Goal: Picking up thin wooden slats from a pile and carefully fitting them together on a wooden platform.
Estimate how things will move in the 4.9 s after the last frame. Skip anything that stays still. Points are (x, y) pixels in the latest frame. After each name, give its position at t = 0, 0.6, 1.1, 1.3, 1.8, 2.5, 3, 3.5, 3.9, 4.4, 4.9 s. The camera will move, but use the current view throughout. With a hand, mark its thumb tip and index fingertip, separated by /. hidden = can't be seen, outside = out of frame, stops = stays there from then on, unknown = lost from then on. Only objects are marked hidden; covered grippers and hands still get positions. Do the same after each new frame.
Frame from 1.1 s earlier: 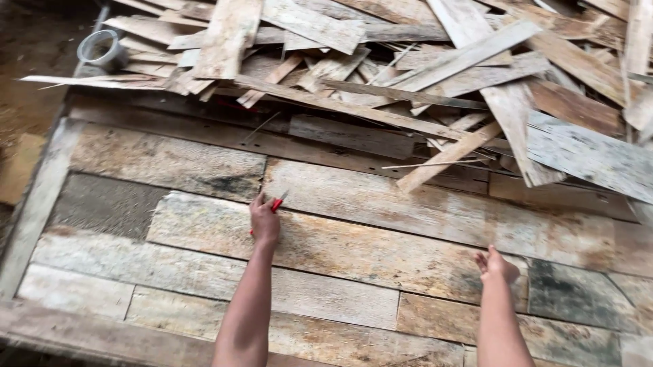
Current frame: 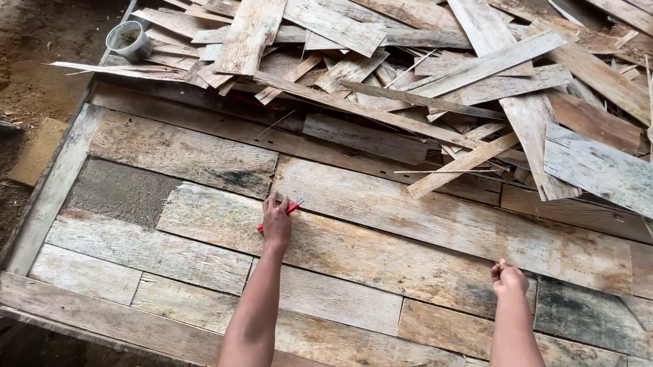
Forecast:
long wide pale wooden slat: (449, 224) (447, 223) (461, 233) (449, 246) (440, 241) (446, 233) (436, 228) (485, 240) (498, 231) (402, 158) (353, 181)
red utility knife: (290, 209) (289, 209) (282, 195) (281, 184) (273, 210) (267, 202) (277, 206) (406, 202) (410, 208) (350, 177) (364, 227)
left hand: (282, 215)/(286, 199) (284, 212)/(286, 196) (281, 184)/(286, 183) (276, 184)/(281, 171) (270, 220)/(270, 203) (270, 204)/(269, 195) (279, 209)/(279, 203) (401, 202)/(420, 187) (407, 220)/(412, 214) (364, 176)/(366, 175) (385, 224)/(371, 216)
right hand: (503, 260)/(503, 264) (506, 259)/(513, 264) (550, 257)/(555, 264) (553, 247)/(555, 255) (500, 273)/(506, 283) (504, 273)/(513, 273) (502, 269)/(516, 274) (555, 278)/(566, 279) (585, 259)/(587, 254) (462, 266)/(450, 264) (442, 262)/(435, 257)

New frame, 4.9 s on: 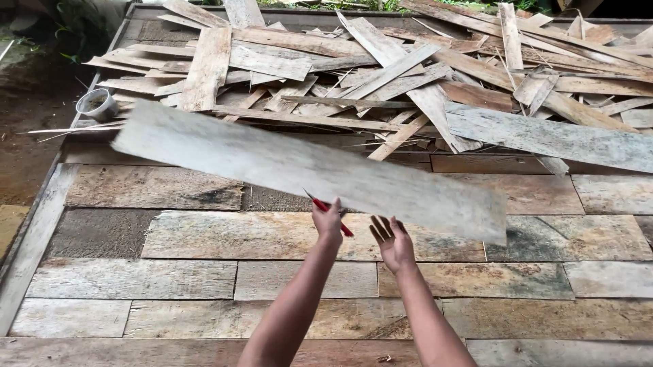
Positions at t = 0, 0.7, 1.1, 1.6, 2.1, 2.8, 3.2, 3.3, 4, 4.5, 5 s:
long wide pale wooden slat: (306, 171) (380, 217) (398, 208) (399, 199) (389, 198) (383, 195) (384, 194) (383, 194) (391, 194) (387, 189) (384, 193)
red utility knife: (324, 208) (259, 225) (231, 218) (241, 219) (270, 217) (269, 217) (270, 216) (270, 216) (272, 216) (353, 210) (439, 213)
left hand: (340, 199)/(328, 198) (267, 228)/(267, 222) (235, 217)/(231, 215) (247, 218)/(241, 211) (271, 216)/(274, 201) (267, 220)/(273, 201) (268, 221)/(273, 200) (268, 222)/(273, 200) (272, 224)/(275, 200) (362, 211)/(361, 201) (412, 211)/(409, 190)
right hand: (392, 217)/(387, 217) (440, 234)/(441, 243) (445, 230)/(451, 228) (448, 219)/(457, 220) (437, 217)/(443, 222) (420, 216)/(421, 182) (420, 216)/(419, 182) (420, 215)/(418, 182) (420, 216)/(418, 184) (363, 239)/(365, 217) (434, 219)/(436, 223)

